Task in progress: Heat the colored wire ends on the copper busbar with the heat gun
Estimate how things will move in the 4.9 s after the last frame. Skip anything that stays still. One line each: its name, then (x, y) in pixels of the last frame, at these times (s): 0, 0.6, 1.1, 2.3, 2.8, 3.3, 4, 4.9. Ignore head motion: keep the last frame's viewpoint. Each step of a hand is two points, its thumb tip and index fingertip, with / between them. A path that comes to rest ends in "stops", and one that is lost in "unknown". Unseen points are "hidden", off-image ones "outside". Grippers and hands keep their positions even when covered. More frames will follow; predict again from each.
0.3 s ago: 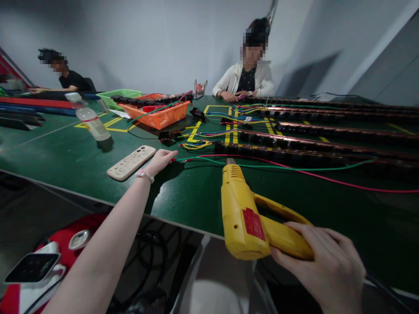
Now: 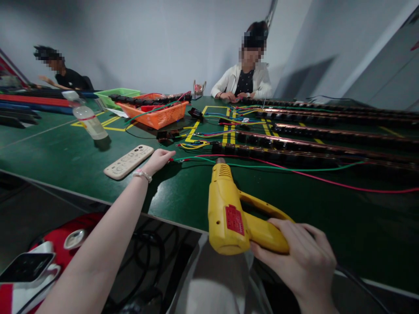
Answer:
yellow heat gun: (234, 215) (189, 211) (196, 212) (229, 212) (194, 210) (202, 212) (208, 210) (212, 205)
left hand: (177, 152)/(169, 162) (177, 156)/(168, 163) (177, 156)/(167, 163) (180, 158)/(172, 166) (180, 159)/(171, 167) (182, 163)/(183, 162) (185, 170)/(182, 177) (177, 152)/(180, 151)
right hand: (255, 235)/(272, 223) (209, 228)/(225, 215) (216, 228)/(231, 215) (249, 234)/(266, 222) (212, 228)/(229, 215) (218, 235)/(238, 219) (225, 232)/(244, 219) (226, 226)/(246, 214)

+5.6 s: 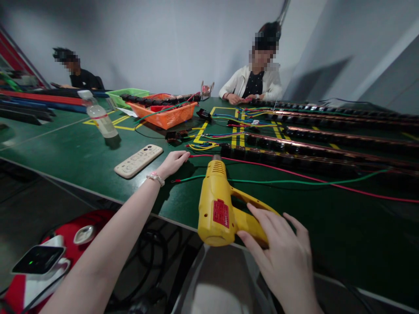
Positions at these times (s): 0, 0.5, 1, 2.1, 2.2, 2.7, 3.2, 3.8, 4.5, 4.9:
yellow heat gun: (223, 207) (210, 205) (192, 205) (247, 217) (243, 215) (216, 210) (191, 206) (209, 210) (248, 216) (234, 214)
long red wire: (311, 178) (309, 175) (314, 176) (319, 177) (320, 176) (324, 177) (320, 177) (314, 178) (317, 178) (318, 178)
right hand: (243, 229)/(250, 208) (226, 227)/(234, 208) (203, 227)/(217, 207) (268, 238)/(276, 219) (265, 238)/(273, 219) (233, 233)/(243, 213) (203, 232)/(218, 209) (226, 231)/(236, 212) (267, 239)/(278, 221) (253, 237)/(263, 219)

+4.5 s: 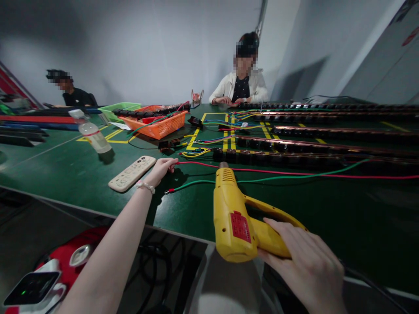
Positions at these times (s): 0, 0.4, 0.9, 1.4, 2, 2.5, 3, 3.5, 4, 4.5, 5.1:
yellow heat gun: (240, 218) (226, 217) (192, 215) (184, 216) (196, 217) (226, 220) (258, 225) (242, 220) (194, 214) (184, 214) (223, 217)
right hand: (260, 239)/(268, 220) (246, 238)/(254, 219) (207, 235)/(220, 214) (198, 240)/(212, 214) (210, 239)/(222, 214) (247, 238)/(253, 218) (280, 248)/(287, 228) (261, 243)/(270, 224) (211, 234)/(222, 213) (200, 235)/(212, 212) (243, 238)/(250, 218)

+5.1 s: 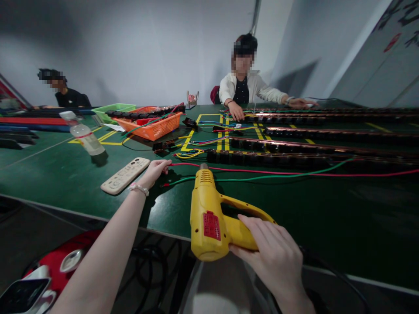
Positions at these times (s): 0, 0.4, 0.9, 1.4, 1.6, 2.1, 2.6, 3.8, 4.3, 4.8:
yellow heat gun: (215, 217) (245, 221) (245, 222) (205, 217) (187, 215) (169, 216) (179, 219) (243, 223) (206, 214) (169, 215)
right hand: (234, 236)/(241, 217) (265, 241)/(272, 223) (264, 244)/(275, 226) (219, 240)/(233, 219) (199, 239)/(215, 216) (182, 240)/(198, 214) (194, 244)/(208, 218) (264, 246)/(274, 228) (221, 239)/(234, 219) (181, 240)/(199, 216)

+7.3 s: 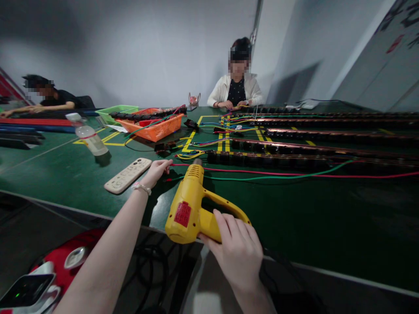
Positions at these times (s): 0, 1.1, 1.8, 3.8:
yellow heat gun: (192, 208) (186, 211) (237, 216) hidden
left hand: (173, 160)/(168, 170) (175, 158)/(170, 170) (174, 159)/(171, 169) (183, 161)/(184, 154)
right hand: (204, 230)/(216, 212) (200, 233)/(212, 212) (257, 237)/(265, 220) unknown

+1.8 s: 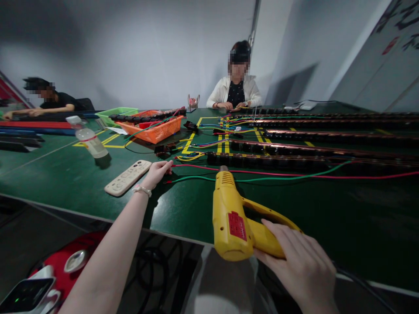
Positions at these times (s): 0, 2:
left hand: (174, 161)/(171, 171) (183, 163)/(184, 156)

